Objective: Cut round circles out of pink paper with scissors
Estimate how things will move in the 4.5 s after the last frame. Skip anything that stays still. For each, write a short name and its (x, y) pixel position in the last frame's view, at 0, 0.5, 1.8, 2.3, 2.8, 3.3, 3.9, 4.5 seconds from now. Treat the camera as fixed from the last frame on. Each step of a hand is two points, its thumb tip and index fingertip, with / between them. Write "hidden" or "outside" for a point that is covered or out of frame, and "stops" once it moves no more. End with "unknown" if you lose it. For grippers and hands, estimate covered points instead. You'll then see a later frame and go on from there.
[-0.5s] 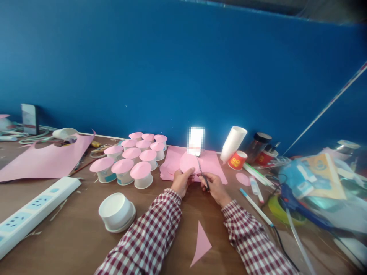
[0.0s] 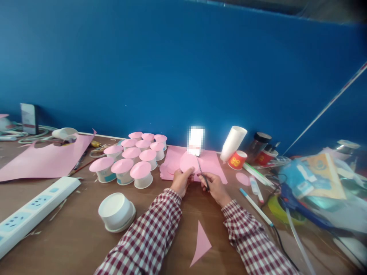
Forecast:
black-handled scissors: (203, 177) (203, 176) (204, 176) (200, 183) (195, 183) (203, 170) (200, 171) (199, 172)
round pink paper cutout: (189, 163) (189, 163) (189, 164) (189, 161) (186, 160) (183, 158) stops
left hand: (195, 167)/(193, 169) (195, 167)/(192, 169) (193, 167)/(192, 167) (195, 169)/(195, 172) (191, 167)/(191, 169) (188, 165)/(188, 165) stops
right hand: (199, 177)/(197, 176) (198, 177)/(197, 179) (200, 176)/(208, 180) (193, 186)/(201, 186) (193, 189)/(197, 183) (202, 177)/(202, 167) (199, 178)/(199, 169) (197, 178)/(198, 170)

